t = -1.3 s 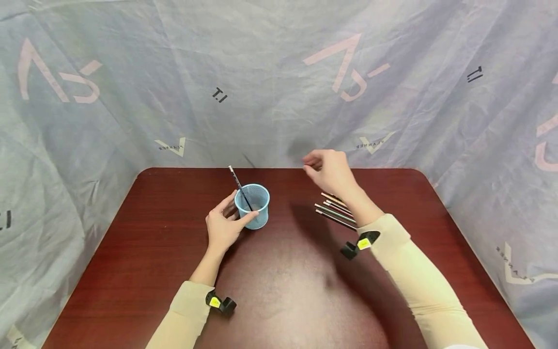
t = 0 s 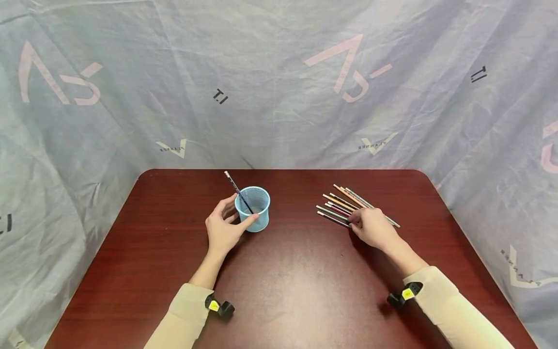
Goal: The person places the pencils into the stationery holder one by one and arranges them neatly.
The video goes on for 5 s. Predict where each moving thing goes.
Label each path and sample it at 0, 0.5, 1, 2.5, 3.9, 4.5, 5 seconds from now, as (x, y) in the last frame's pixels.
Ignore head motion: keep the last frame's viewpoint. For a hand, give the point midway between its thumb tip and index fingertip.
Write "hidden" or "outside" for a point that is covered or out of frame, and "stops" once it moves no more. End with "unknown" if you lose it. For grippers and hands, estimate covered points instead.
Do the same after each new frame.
black pencil: (348, 226) (347, 227) (339, 208) (269, 167) (242, 191) stops
right hand: (354, 223) (350, 226) (341, 207) (272, 171) (249, 196) (249, 197) (264, 185)

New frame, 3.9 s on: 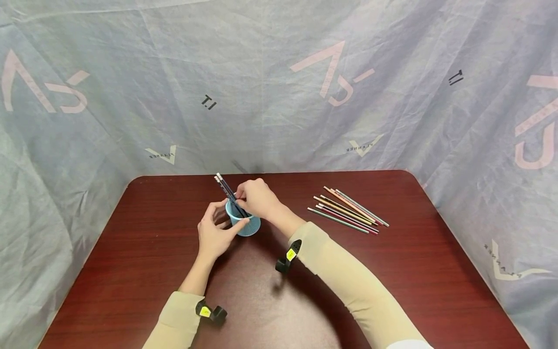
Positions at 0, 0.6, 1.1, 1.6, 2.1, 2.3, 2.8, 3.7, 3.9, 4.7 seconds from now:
green pencil: (338, 220) (338, 220) (338, 220) (338, 220) (338, 220) (338, 220) (338, 220) (334, 217) (332, 205) (301, 177)
right hand: (240, 199) (240, 200) (255, 188) (298, 174) (330, 188) (335, 194) (338, 212) (334, 216) (331, 204) (302, 172)

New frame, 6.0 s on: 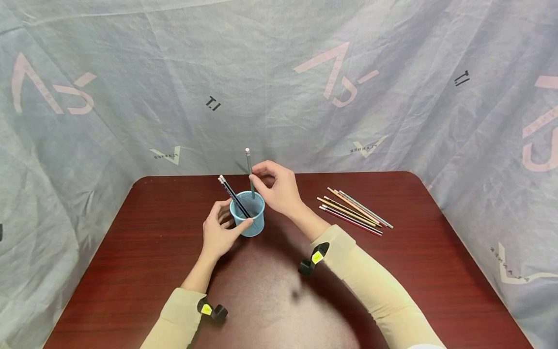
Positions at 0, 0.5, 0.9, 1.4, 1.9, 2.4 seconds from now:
green pencil: (251, 174) (248, 188) (244, 193) (240, 196) stops
right hand: (253, 175) (251, 189) (249, 195) stops

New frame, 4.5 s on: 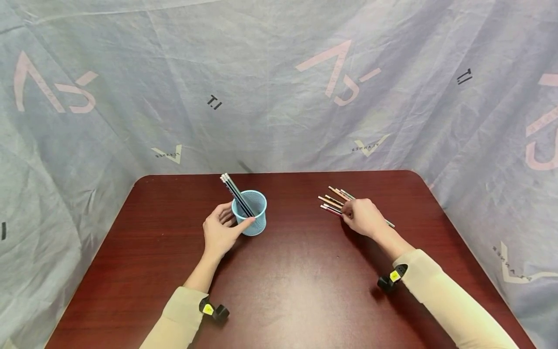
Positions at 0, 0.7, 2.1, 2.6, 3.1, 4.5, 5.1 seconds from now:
red pencil: (350, 219) (350, 222) (311, 183) (298, 168) (275, 168) (249, 193) (245, 192)
right hand: (346, 214) (343, 219) (311, 176) (300, 163) (280, 164) (251, 190) (246, 190)

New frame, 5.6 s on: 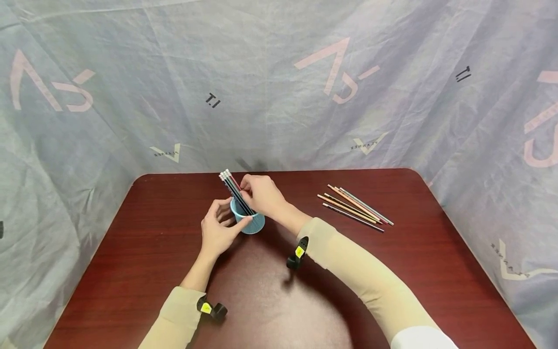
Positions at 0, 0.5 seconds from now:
right hand: (245, 189) (270, 178)

